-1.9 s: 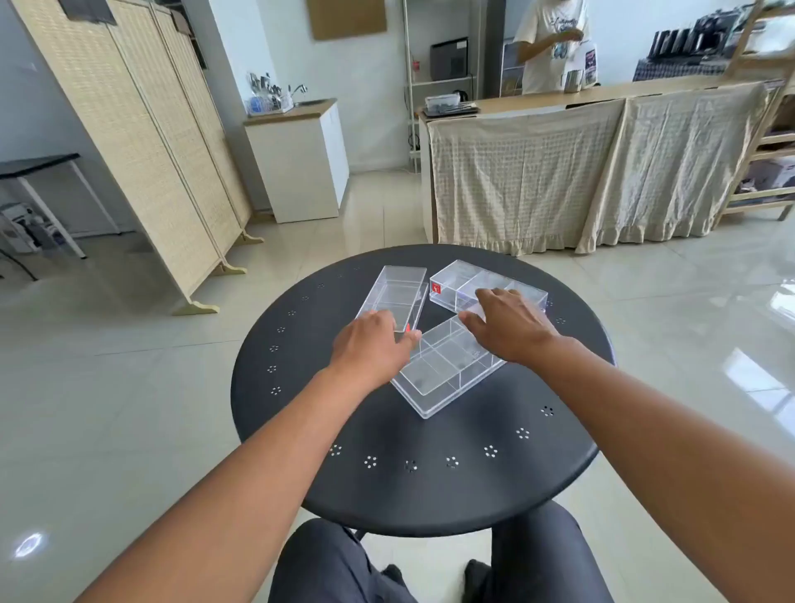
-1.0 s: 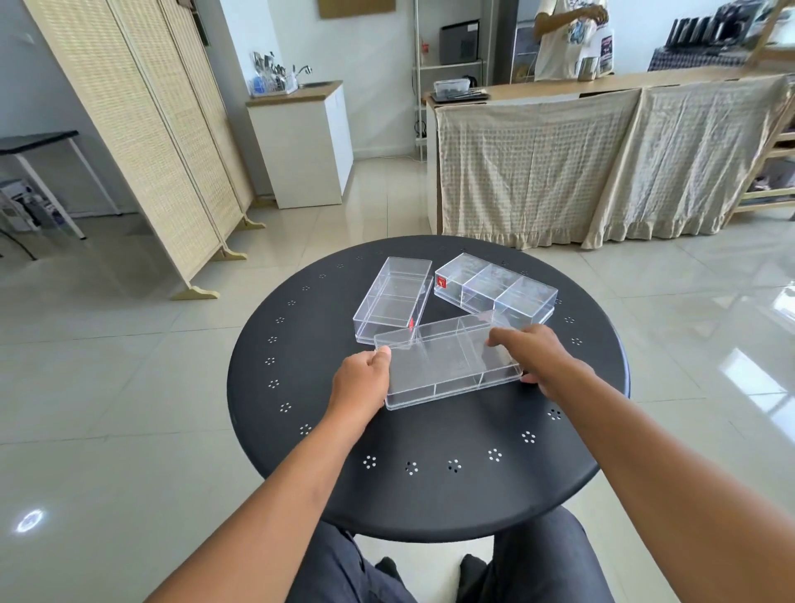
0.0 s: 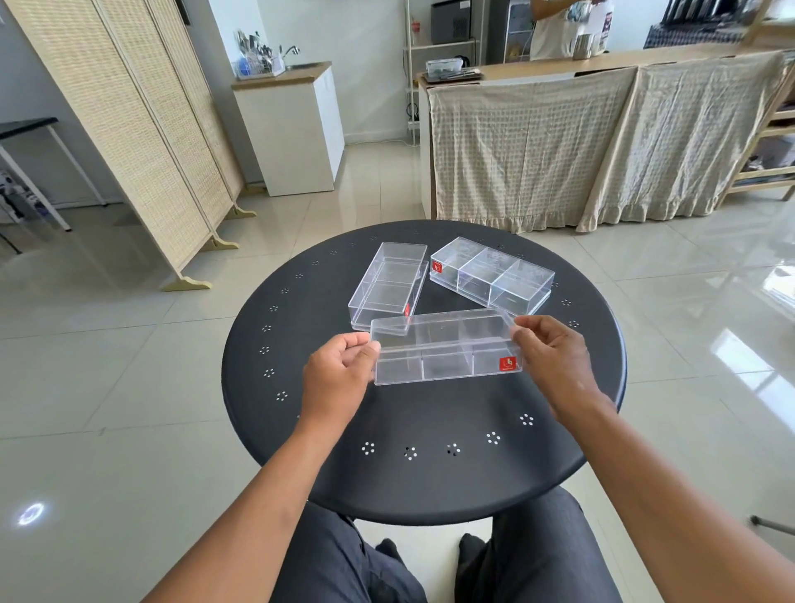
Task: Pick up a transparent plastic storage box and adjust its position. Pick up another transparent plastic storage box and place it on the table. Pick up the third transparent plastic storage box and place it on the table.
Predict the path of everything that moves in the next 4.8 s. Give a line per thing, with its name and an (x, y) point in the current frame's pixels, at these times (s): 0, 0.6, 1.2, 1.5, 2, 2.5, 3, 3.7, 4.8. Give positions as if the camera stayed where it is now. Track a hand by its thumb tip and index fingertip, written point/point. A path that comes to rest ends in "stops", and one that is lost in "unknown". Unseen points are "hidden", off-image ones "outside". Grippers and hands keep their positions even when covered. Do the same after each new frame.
clear plastic storage box: (491, 275) (491, 275) (492, 267) (494, 270) (503, 242) (506, 277) (501, 290) (512, 288) (512, 288)
clear plastic storage box: (389, 285) (389, 285) (389, 285) (389, 285) (389, 285) (389, 285) (389, 285) (359, 293) (364, 277)
left hand: (375, 351)/(373, 343) (374, 290)/(378, 276) (439, 258)/(436, 270) (446, 264)/(446, 265) (449, 244)/(452, 222) (464, 256)/(458, 259) (416, 268)/(413, 254) (306, 285)/(305, 306) (307, 285)/(304, 270)
right hand: (514, 331)/(508, 329) (540, 289)/(544, 291) (533, 269)/(551, 291) (535, 272)/(545, 270) (559, 249)/(565, 221) (568, 264)/(572, 260) (541, 258)/(544, 246) (395, 258)/(408, 269) (409, 292)/(411, 261)

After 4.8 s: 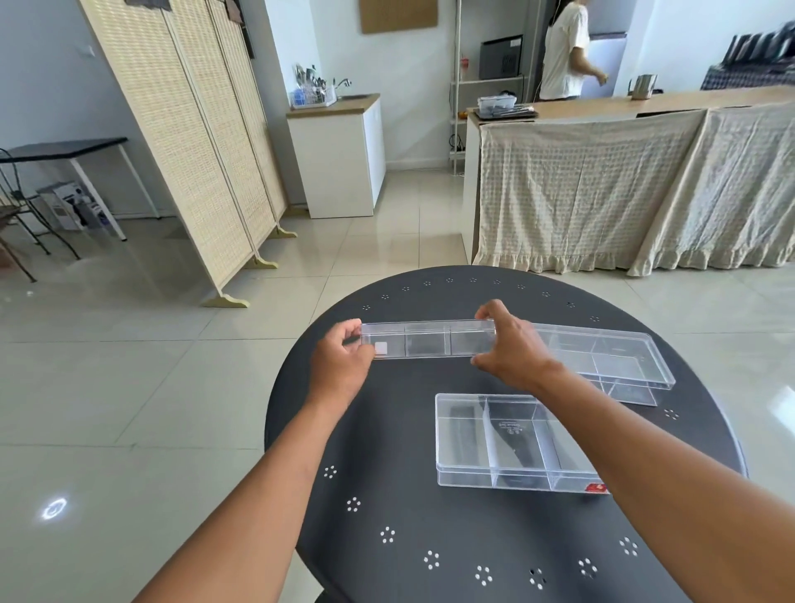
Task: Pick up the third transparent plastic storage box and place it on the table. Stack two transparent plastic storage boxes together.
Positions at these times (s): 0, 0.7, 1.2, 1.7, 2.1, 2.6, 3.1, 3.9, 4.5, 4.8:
clear plastic storage box: (594, 361) (594, 361) (594, 361) (594, 361) (594, 361) (594, 361) (558, 327) (377, 351) stops
clear plastic storage box: (429, 339) (426, 361) (386, 299) stops
left hand: (366, 344)/(363, 326) (364, 367)/(354, 384) (326, 300)/(327, 302) (331, 305)/(336, 310) (355, 302)/(361, 310) (506, 333)/(503, 345) (490, 327)/(488, 332) (313, 350)/(313, 358) (318, 341)/(321, 346) (316, 340)/(320, 345)
right hand: (478, 361)/(480, 324) (494, 360)/(494, 369) (438, 293)/(440, 287) (434, 302)/(438, 304) (490, 278)/(494, 287) (677, 335)/(678, 353) (632, 323)/(627, 335) (440, 341)/(442, 357) stops

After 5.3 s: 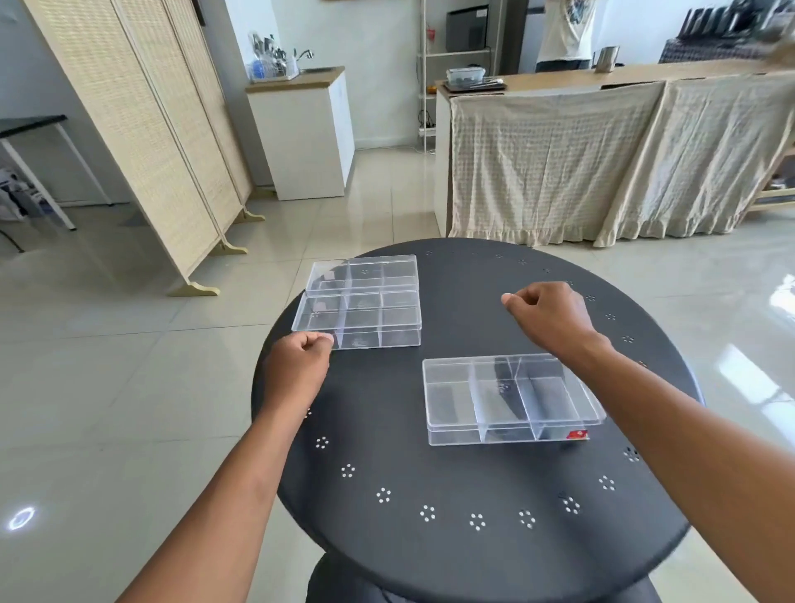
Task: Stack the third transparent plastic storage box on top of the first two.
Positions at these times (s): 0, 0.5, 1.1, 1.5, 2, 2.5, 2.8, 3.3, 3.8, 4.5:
clear plastic storage box: (509, 398) (497, 391) (397, 356) (354, 364) (359, 365) stops
left hand: (323, 338)/(330, 352) (433, 381)/(420, 408) (315, 354)/(326, 371) (281, 357)/(288, 369) (286, 351)/(293, 361) (288, 350)/(295, 358) (289, 344)/(297, 350) (298, 342)/(306, 337) (294, 343)/(291, 332) (293, 338)/(285, 330)
right hand: (511, 295)/(526, 322) (588, 367)/(602, 405) (477, 337)/(487, 370) (419, 342)/(430, 372) (422, 344)/(435, 369) (423, 342)/(433, 366) (422, 340)/(427, 363) (420, 333)/(423, 350) (420, 332)/(415, 346) (419, 330)/(423, 343)

